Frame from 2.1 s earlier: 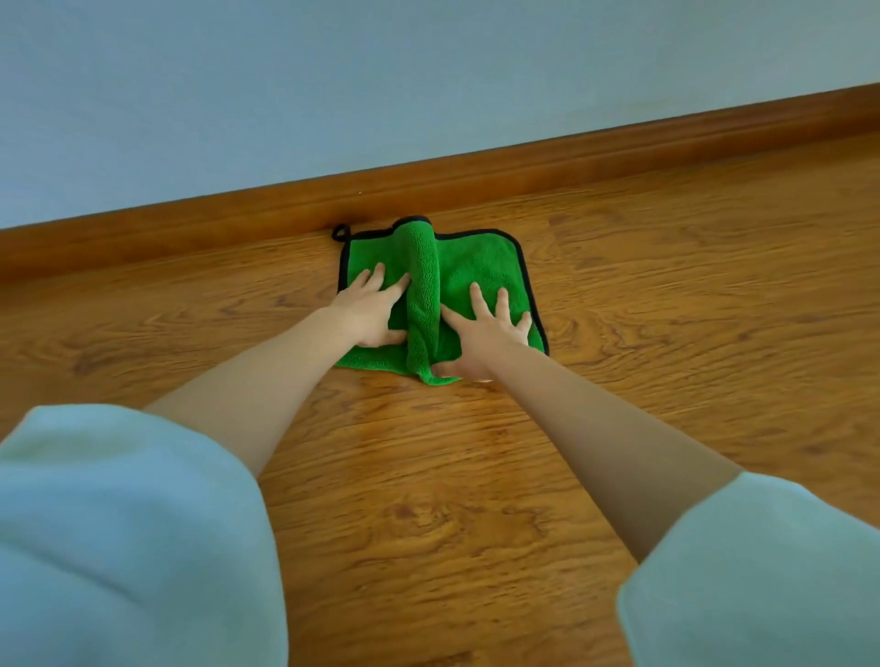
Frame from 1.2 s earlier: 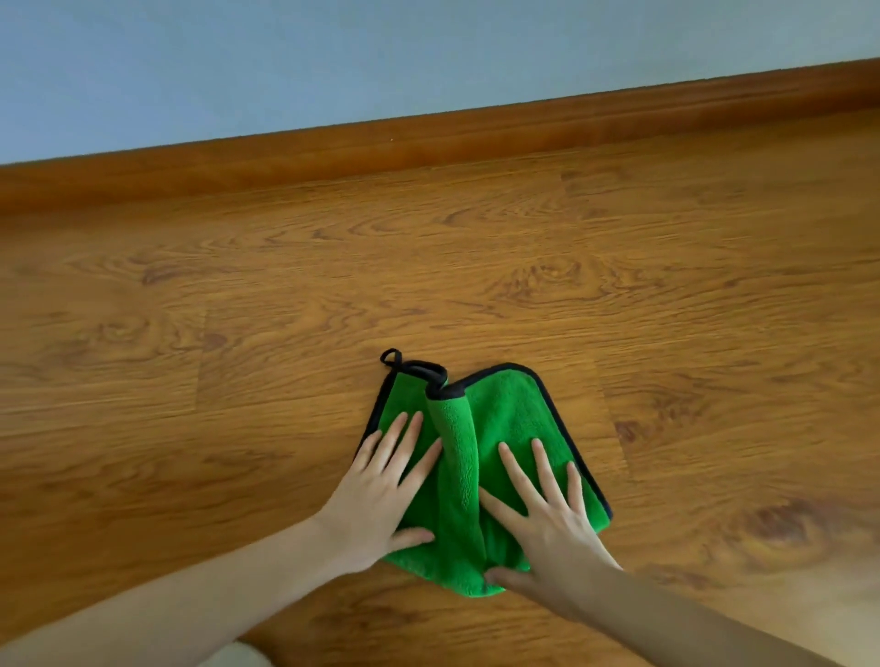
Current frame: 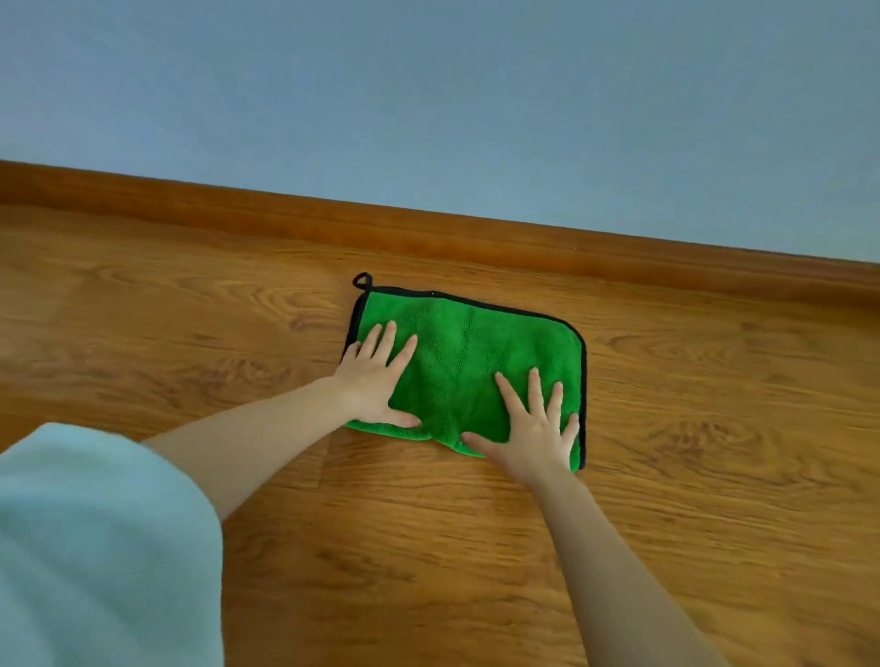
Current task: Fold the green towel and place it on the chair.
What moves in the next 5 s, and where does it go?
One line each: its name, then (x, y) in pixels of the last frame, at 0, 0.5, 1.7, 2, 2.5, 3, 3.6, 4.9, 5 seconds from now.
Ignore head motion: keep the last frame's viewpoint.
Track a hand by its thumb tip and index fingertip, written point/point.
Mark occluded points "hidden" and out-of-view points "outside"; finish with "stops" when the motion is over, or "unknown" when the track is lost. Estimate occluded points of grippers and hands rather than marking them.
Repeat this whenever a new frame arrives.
green towel with black trim: (463, 371) (469, 456) (139, 569) (289, 548) (657, 499) (617, 488) (499, 469) (452, 458) (452, 458)
left hand: (421, 422)/(416, 333) (397, 511)/(416, 411) outside/(69, 599) (256, 661)/(234, 530) (579, 542)/(601, 448) (525, 524)/(561, 443) (451, 511)/(473, 436) (371, 428)/(378, 410) (423, 437)/(420, 410)
right hand: (461, 432)/(500, 368) (456, 533)/(495, 480) (159, 659)/(140, 556) (291, 655)/(289, 541) (662, 591)/(700, 506) (619, 580)/(659, 501) (619, 512)/(652, 467) (516, 478)/(508, 449) (506, 477)/(499, 449)

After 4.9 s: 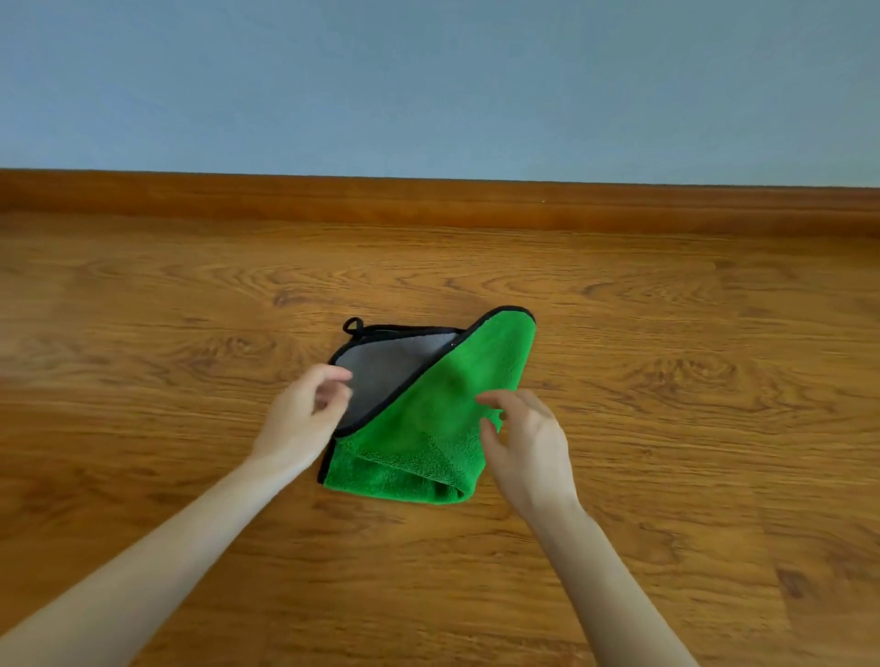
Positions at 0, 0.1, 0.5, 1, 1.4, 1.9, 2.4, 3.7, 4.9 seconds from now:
green towel with black trim: (426, 410) (428, 410) (417, 404) (371, 426) (393, 422) (426, 412) (517, 361) outside hidden
left hand: (347, 388)/(354, 371) (398, 392)/(395, 369) (394, 373)/(402, 362) (280, 468)/(287, 454) (371, 442)/(371, 382) (410, 433)/(416, 333) (432, 400)/(466, 356) (855, 246)/(865, 215) unknown
right hand: (487, 422)/(479, 397) (478, 423)/(470, 397) (507, 405)/(505, 374) (392, 451)/(389, 401) (444, 436)/(448, 387) (463, 426)/(464, 395) (582, 424)/(565, 387) outside unknown

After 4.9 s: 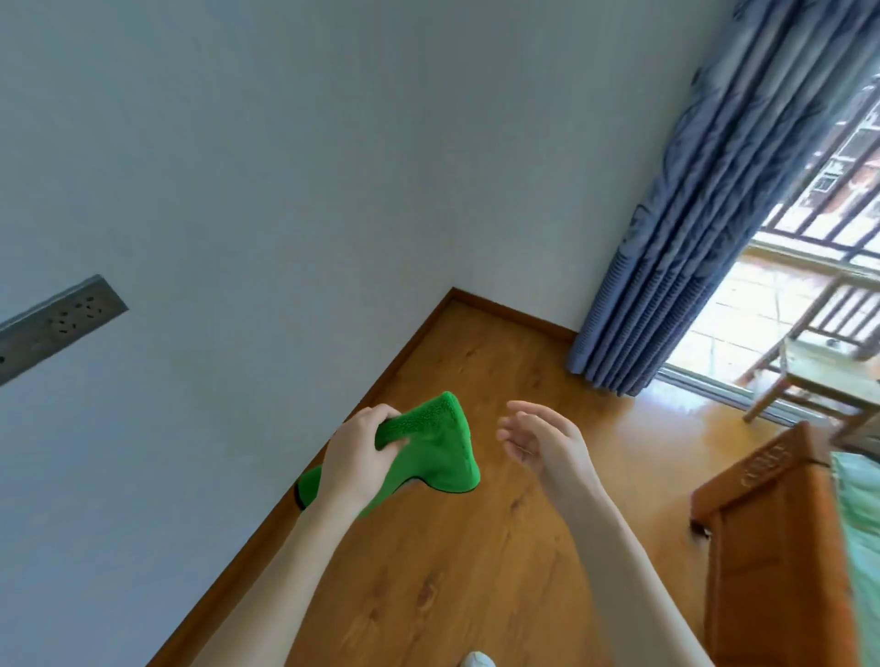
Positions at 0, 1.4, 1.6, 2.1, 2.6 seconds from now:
green towel with black trim: (410, 451) (823, 264) (856, 251) outside outside
left hand: (408, 434)/(407, 423) (838, 245)/(830, 247) (874, 235)/(864, 237) outside outside
right hand: (516, 417)/(502, 409) outside outside outside outside

